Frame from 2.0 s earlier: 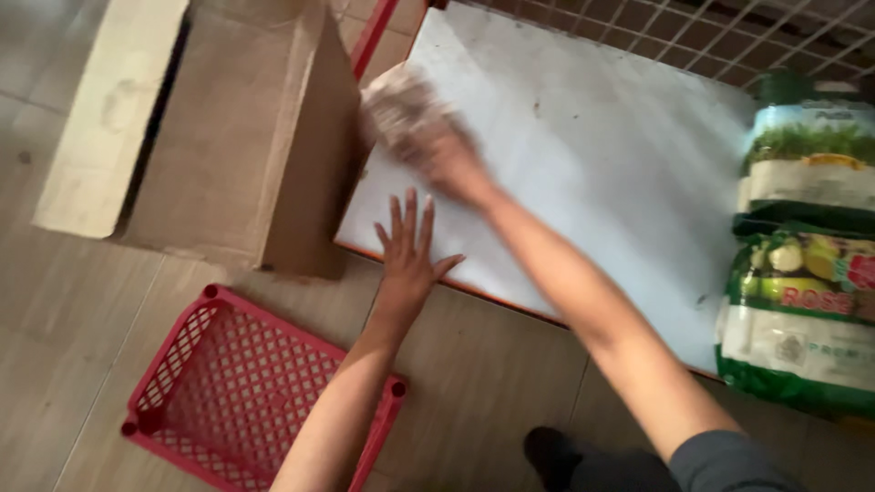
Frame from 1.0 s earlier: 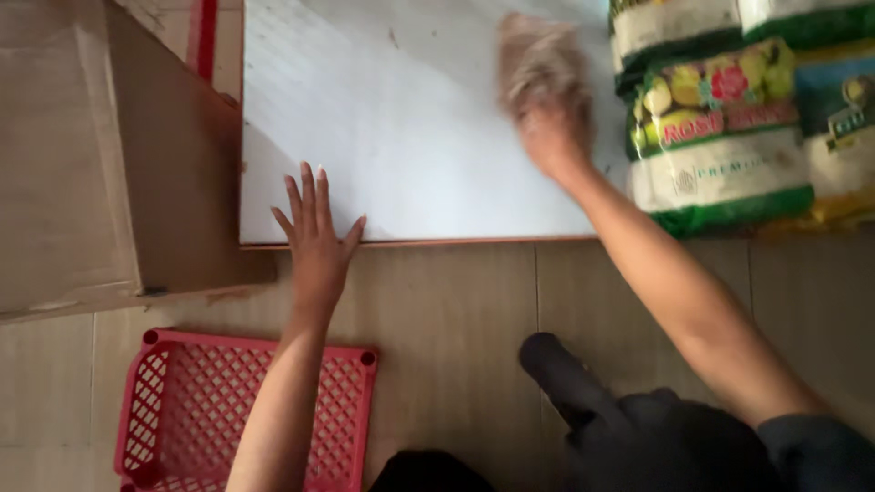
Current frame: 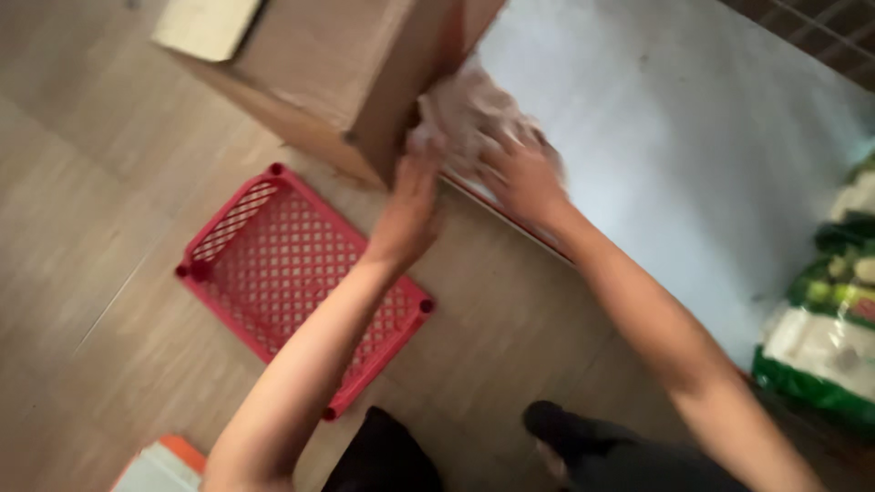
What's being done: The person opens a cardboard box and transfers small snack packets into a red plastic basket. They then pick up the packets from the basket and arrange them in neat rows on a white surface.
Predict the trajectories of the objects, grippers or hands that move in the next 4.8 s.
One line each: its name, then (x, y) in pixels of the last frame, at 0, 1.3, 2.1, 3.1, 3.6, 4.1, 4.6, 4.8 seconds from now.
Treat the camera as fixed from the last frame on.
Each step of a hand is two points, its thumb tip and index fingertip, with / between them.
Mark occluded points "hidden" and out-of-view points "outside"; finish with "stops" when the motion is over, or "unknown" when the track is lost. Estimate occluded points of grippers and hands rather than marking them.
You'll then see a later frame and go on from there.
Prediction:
checkered cloth: (472, 123) outside outside stops
red plastic basket: (301, 284) (301, 284) (259, 334) outside outside stops
cardboard box: (342, 68) (342, 68) (342, 68) (342, 68) (342, 68) (249, 98) (161, 228) (105, 304)
left hand: (439, 208)/(435, 150) outside outside (121, 470)/(32, 457) (184, 324)/(116, 284) (134, 335)/(83, 296) (152, 352)/(9, 331) (149, 401)/(8, 368)
right hand: (483, 175)/(482, 154) outside (359, 413)/(328, 389) (190, 426)/(151, 422) (209, 193)/(185, 143) (240, 131)/(246, 88) (280, 287)/(225, 281) (251, 363)/(207, 347)

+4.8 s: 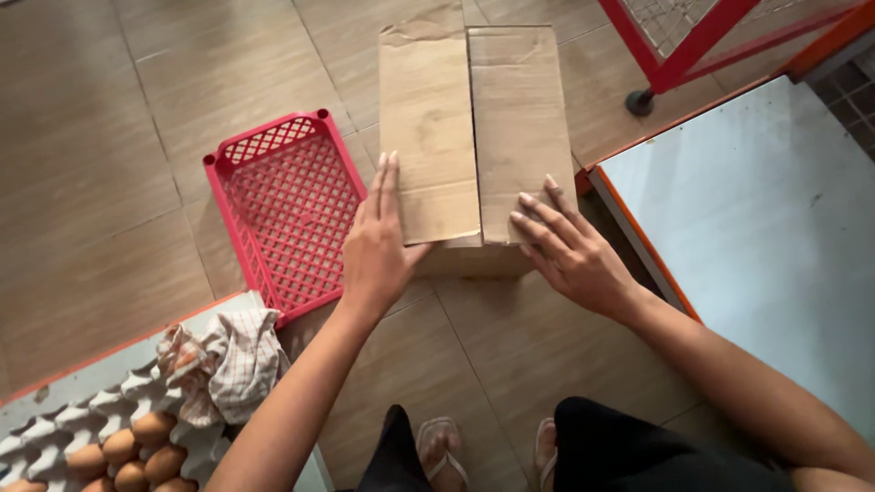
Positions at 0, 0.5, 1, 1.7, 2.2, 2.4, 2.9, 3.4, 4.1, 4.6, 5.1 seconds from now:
cardboard box: (474, 144) (469, 152) (464, 152) (482, 153) (481, 155) (480, 159) (483, 155) (519, 190) (517, 183) (506, 165) (518, 160)
left hand: (436, 238)/(388, 155) (352, 212)/(201, 203) (329, 199)/(319, 162) (383, 205)/(380, 213) (369, 197)/(374, 171) (370, 199)/(371, 173) (441, 284)/(412, 186) (448, 201)/(399, 162) (454, 194)/(424, 145) (398, 120)/(358, 81) (480, 179)/(429, 137)
right hand: (525, 249)/(518, 215) (621, 196)/(640, 148) (588, 193)/(590, 165) (569, 170)/(569, 144) (494, 164)/(496, 131) (543, 205)/(552, 195) (524, 267)/(520, 238) (490, 284)/(486, 245) (567, 63)/(571, 4) (611, 85)/(624, 78) (611, 107)/(652, 62)

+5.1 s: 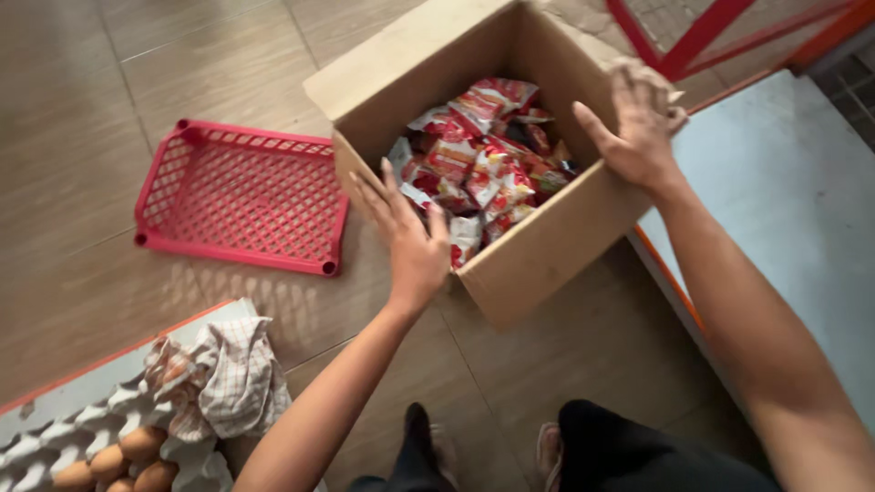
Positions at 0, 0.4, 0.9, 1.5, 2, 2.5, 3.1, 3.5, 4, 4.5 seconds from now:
cardboard box: (492, 157) (513, 110) (512, 92) (516, 54) (521, 62) (532, 65) (558, 63) (569, 68) (576, 74) (578, 73)
left hand: (436, 204)/(377, 163) (451, 146)/(443, 98) (446, 138)/(440, 98) (477, 110)/(458, 78) (492, 82)/(473, 58) (497, 80)/(478, 45) (493, 106)/(462, 35) (483, 98)/(490, 23) (479, 100)/(481, 25) (491, 107)/(504, 27)
right hand: (577, 117)/(620, 65) (610, 78)/(643, 17) (608, 73)/outside (690, 11)/(674, 5) (667, 24)/(671, 39) (654, 49)/(674, 48) (626, 89)/(639, 46) (606, 78)/outside (526, 112)/(528, 31) (545, 131)/(512, 59)

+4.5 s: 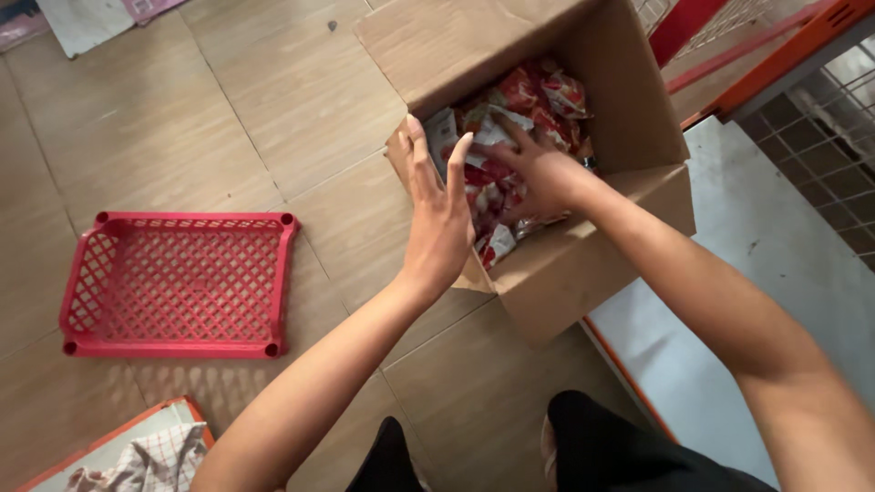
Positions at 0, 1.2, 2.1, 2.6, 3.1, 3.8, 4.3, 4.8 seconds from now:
red plastic basket: (180, 284) (180, 284) (180, 284) (158, 320) (279, 319) (289, 301) stops
handful of red and white snack packets: (499, 171) (496, 197) (483, 198) (499, 140) (401, 213) (319, 302) stops
left hand: (453, 199)/(464, 132) (443, 198)/(460, 135) (361, 224)/(343, 180) (288, 342)/(260, 313) (344, 390)/(348, 368) (259, 276)/(210, 235) (433, 236)/(433, 203) (456, 255)/(454, 228)
right hand: (507, 213)/(472, 146) (502, 236)/(465, 182) (472, 228)/(454, 180) (485, 148)/(500, 105) (380, 258)/(363, 187) (329, 265)/(312, 210) (462, 131)/(467, 99) (446, 192)/(437, 136)

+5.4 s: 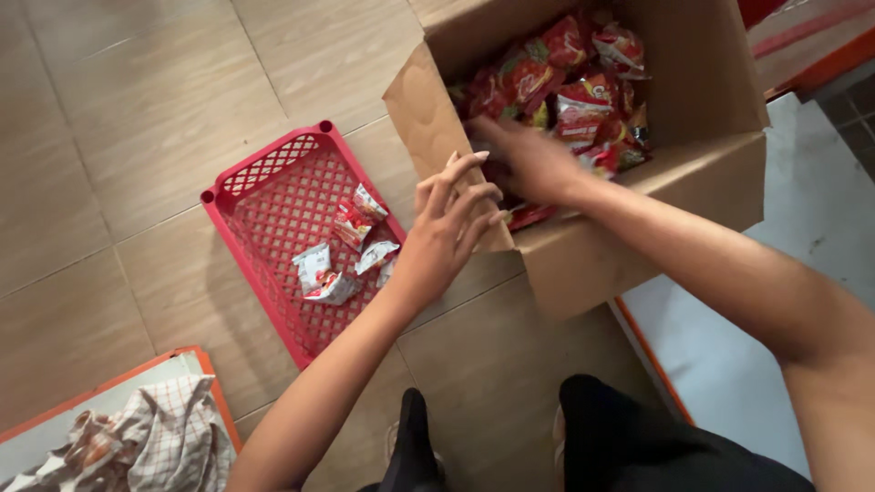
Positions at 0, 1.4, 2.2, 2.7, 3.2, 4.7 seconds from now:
cardboard box: (581, 126) (581, 146) (587, 135) (588, 146) (580, 156) (517, 162)
handful of red and white snack packets: (503, 171) (369, 271) stops
handful of red and white snack packets: hidden (533, 188) (533, 188) (523, 203) (521, 198) (317, 201)
left hand: (495, 221)/(497, 193) (369, 218)/(355, 173) (522, 230)/(496, 170) (520, 237)/(497, 179) (503, 229)/(480, 167) (271, 182)/(198, 156)
right hand: (498, 179)/(476, 120) (566, 101)/(564, 75) (565, 201)/(550, 138) (549, 214)/(506, 183) (559, 197)/(517, 182) (415, 182)/(405, 134)

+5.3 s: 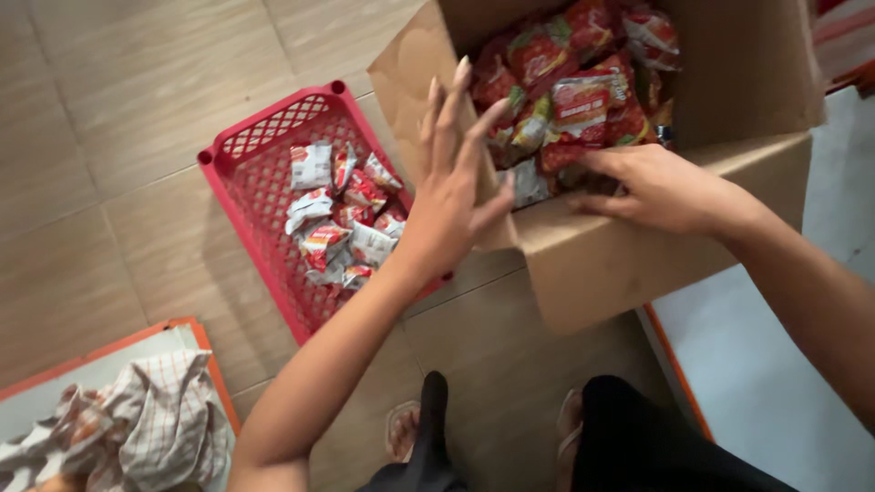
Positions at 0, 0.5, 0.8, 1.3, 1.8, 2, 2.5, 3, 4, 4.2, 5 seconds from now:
cardboard box: (608, 134) (642, 122) (632, 132) (632, 132) (620, 122) (623, 122) (625, 131) (623, 134) (585, 124) (585, 124) (590, 75)
red and white Mi Goreng packet: hidden hidden (566, 52) (338, 152) (342, 198) stops
handful of red and white snack packets: (526, 182) (526, 182) (526, 182) (526, 182) (526, 182) (526, 182) (494, 168) (492, 171) (639, 26) (563, 79) (362, 221)
left hand: (513, 181)/(502, 105) (523, 221)/(516, 153) (522, 215)/(474, 142) (519, 215)/(458, 142) (501, 217)/(456, 110) (502, 220)/(460, 113) (502, 228)/(452, 121) (504, 234)/(458, 131) (460, 152)/(393, 95) (371, 147)/(327, 106) (543, 183)/(546, 107)
right hand: (576, 209)/(570, 170) (517, 156)/(501, 113) (604, 41)/(607, 20) (473, 47)/(481, 25) (580, 165)/(525, 149) (583, 151)/(533, 131) (502, 217)/(471, 175) (491, 213)/(468, 196) outside unknown

